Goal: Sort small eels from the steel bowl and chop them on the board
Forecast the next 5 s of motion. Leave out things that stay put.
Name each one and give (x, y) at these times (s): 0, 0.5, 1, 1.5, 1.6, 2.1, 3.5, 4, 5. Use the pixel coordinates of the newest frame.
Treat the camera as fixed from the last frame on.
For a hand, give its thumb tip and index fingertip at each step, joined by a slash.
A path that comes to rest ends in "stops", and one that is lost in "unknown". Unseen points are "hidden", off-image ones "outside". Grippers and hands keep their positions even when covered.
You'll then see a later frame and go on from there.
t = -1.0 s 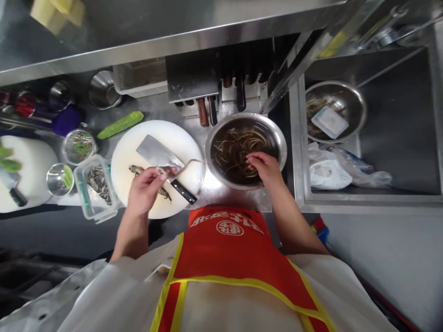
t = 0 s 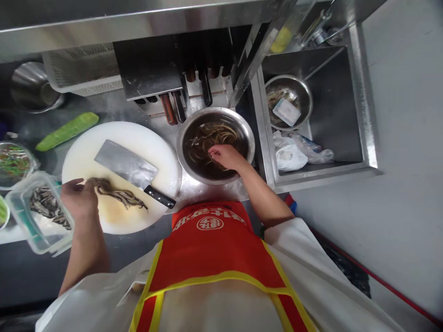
small slender eel: hidden hidden (218, 144) (154, 183) (139, 196) (115, 195) hidden hidden hidden
left hand: (97, 179)/(88, 182) (199, 162)/(198, 154) (220, 150)/(219, 148) (141, 184)/(145, 179) (121, 196)/(125, 188) (101, 186)/(104, 185) (223, 145)/(226, 147) (223, 141)/(221, 148) (226, 157)/(223, 154)
right hand: (214, 156)/(208, 155) (213, 153)/(209, 151) (220, 137)/(214, 131) (174, 193)/(167, 180) (157, 205)/(152, 195) (129, 214)/(125, 206) (227, 136)/(226, 129) (228, 145)/(222, 135) (228, 152)/(223, 135)

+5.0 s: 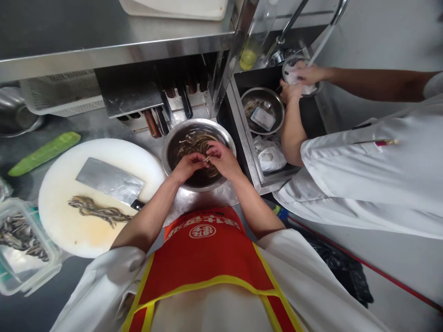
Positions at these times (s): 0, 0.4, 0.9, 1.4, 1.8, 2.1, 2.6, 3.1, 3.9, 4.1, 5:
small slender eel: (207, 160) (204, 162) (203, 161) (203, 159) (205, 162) (207, 163) (204, 158) (205, 165) stops
right hand: (211, 159)/(205, 144) (209, 159)/(205, 143) (206, 158)/(202, 159) (206, 162)/(201, 163) (208, 164)/(205, 166) (209, 162)/(208, 164) (213, 150)/(211, 152) (207, 159)/(203, 158) (210, 160)/(205, 159) (210, 160)/(205, 160) (207, 164)/(204, 165)

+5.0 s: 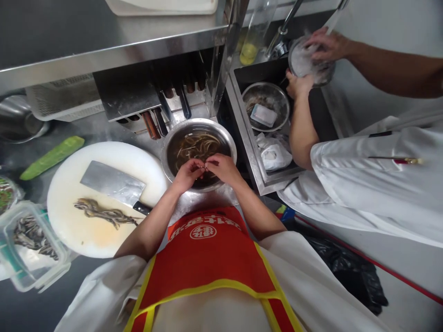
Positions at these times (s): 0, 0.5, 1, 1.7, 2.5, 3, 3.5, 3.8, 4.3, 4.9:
small slender eel: (205, 166) (204, 165) (208, 168) (208, 171) (124, 201) (100, 219) hidden hidden hidden hidden
left hand: (207, 170)/(203, 166) (206, 168)/(202, 164) (209, 175)/(208, 169) (209, 172)/(202, 170) (105, 215)/(100, 212) (82, 218)/(75, 220) unknown
right hand: (207, 164)/(204, 166) (207, 167)/(204, 167) (210, 169)/(208, 171) (212, 165)/(210, 168) (203, 168)/(204, 170) (200, 168)/(200, 169) (200, 162)/(200, 162) (201, 167)/(200, 166) (202, 160)/(204, 160) (203, 156)/(205, 154)

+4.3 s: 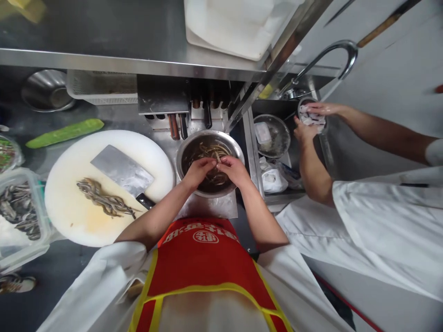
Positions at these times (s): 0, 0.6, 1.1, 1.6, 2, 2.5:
small slender eel: (217, 160) (217, 166) (221, 163) (216, 165) (210, 169) (209, 167)
left hand: (218, 163)/(217, 164) (217, 160)/(220, 162) (217, 173)/(214, 166) (210, 166)/(208, 167) stops
right hand: (215, 166)/(216, 166) (220, 161)/(221, 161) (230, 150)/(231, 152) (227, 155)/(229, 158) (210, 173)/(206, 167) (209, 169)/(206, 171)

